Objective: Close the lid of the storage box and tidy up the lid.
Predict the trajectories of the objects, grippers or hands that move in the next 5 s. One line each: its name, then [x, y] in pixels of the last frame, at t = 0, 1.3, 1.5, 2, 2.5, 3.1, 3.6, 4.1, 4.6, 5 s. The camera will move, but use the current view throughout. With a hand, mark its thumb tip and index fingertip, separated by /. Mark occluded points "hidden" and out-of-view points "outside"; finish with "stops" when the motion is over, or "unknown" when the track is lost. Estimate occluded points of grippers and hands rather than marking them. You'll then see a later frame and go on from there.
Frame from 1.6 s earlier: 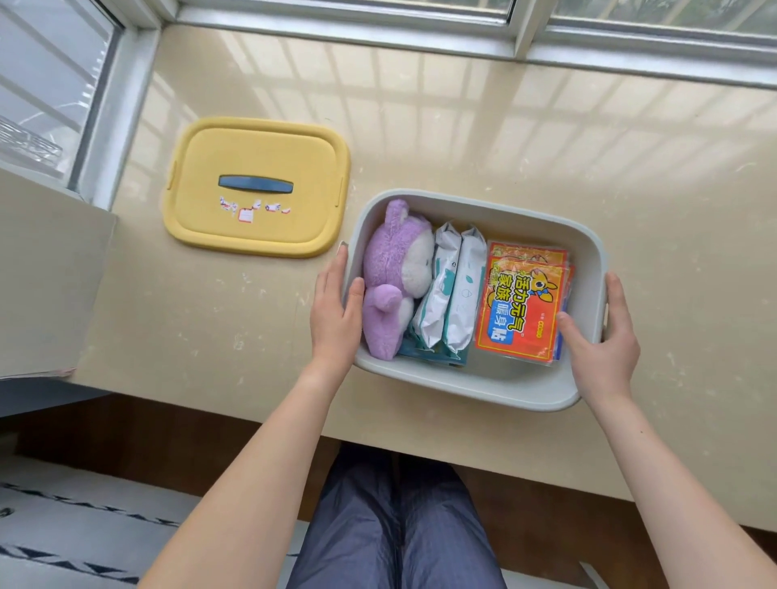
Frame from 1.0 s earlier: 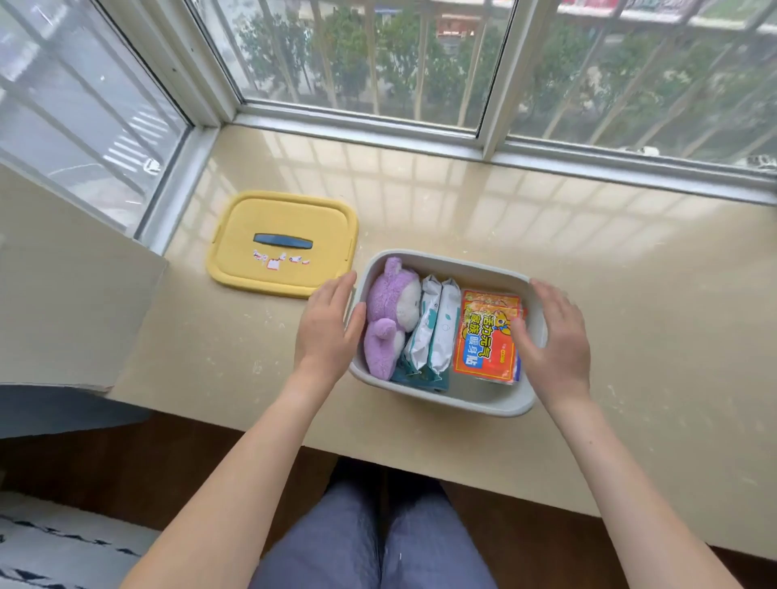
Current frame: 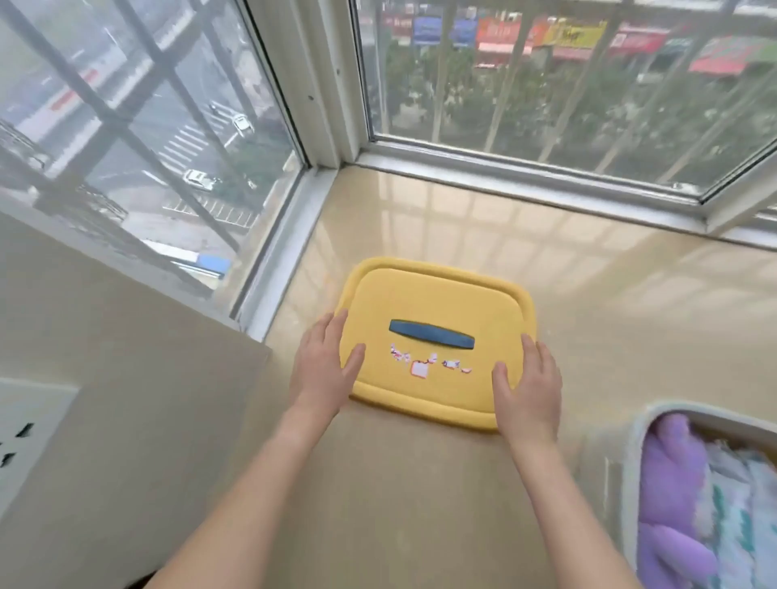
yellow lid with blue handle: [432, 340] [584, 562] outside outside outside outside [769, 557] outside outside outside
left hand: [358, 343]/[341, 312] outside/[315, 563] outside outside outside/[727, 550] outside/[657, 513] outside/[634, 505] outside/[642, 511] [645, 559]/[585, 489] [633, 542]/[606, 495]
right hand: [501, 366]/[525, 338] outside outside outside outside outside outside outside outside/[688, 497] outside/[679, 498]

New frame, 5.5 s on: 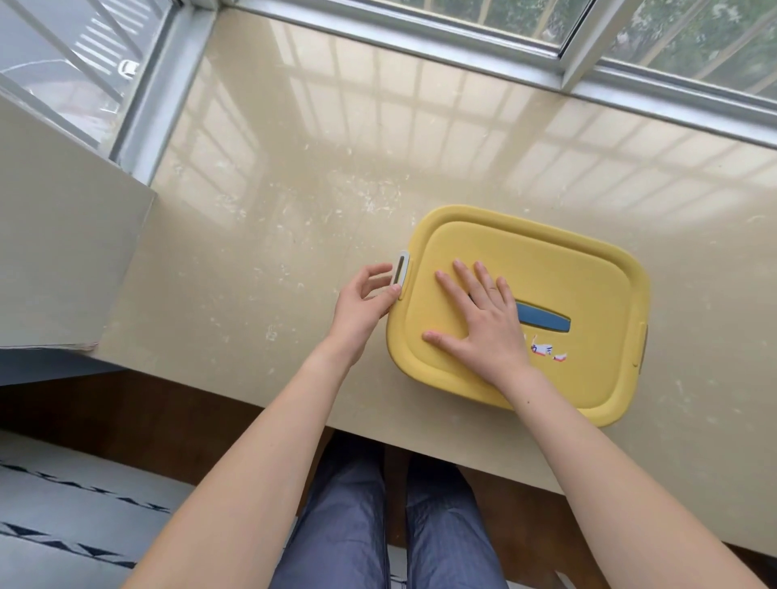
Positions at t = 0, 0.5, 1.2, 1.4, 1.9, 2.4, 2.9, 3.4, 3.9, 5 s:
left hand: [398, 288]/[393, 269] [401, 293]/[395, 272] [409, 293]/[399, 265] [438, 311]/[416, 264] [580, 341]/[576, 291] [578, 339]/[576, 295] [578, 339]/[575, 295] [578, 339]/[576, 295] [577, 340]/[576, 296] [436, 307]/[411, 254]
right hand: [425, 329]/[442, 271] [427, 326]/[442, 273] [436, 322]/[447, 271] [493, 333]/[504, 293] [634, 360]/[675, 339] [616, 349]/[635, 339] [614, 350]/[646, 336] [609, 351]/[644, 338] [614, 351]/[639, 339] [588, 363]/[623, 319]

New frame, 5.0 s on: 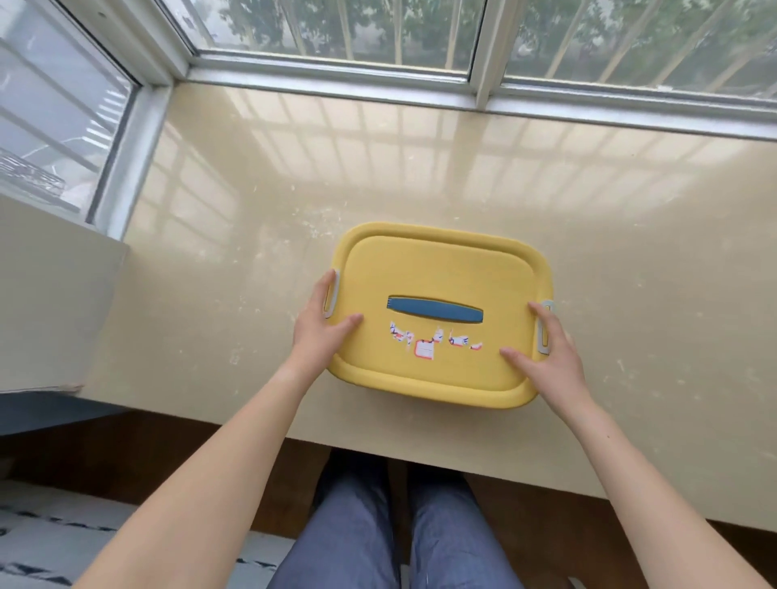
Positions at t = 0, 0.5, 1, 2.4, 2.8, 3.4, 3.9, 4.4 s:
yellow lid with blue handle: [436, 313] [427, 376] [424, 413] [116, 262] [151, 220] [197, 171] [192, 102] [193, 83]
grey plastic storage box: [436, 323] [424, 388] [412, 439] [109, 299] [140, 236] [192, 180] [188, 111] [189, 92]
left hand: [359, 314]/[332, 270] [345, 359]/[329, 315] [304, 364]/[305, 311] outside [44, 231]/[61, 188] [134, 186]/[124, 156] [130, 116]/[118, 90] [131, 95]/[120, 71]
right hand: [503, 348]/[530, 304] [500, 427]/[534, 383] [534, 504]/[597, 450] [253, 283]/[270, 207] [241, 257]/[270, 203] [244, 193]/[275, 152] [236, 120]/[266, 82] [239, 97]/[267, 59]

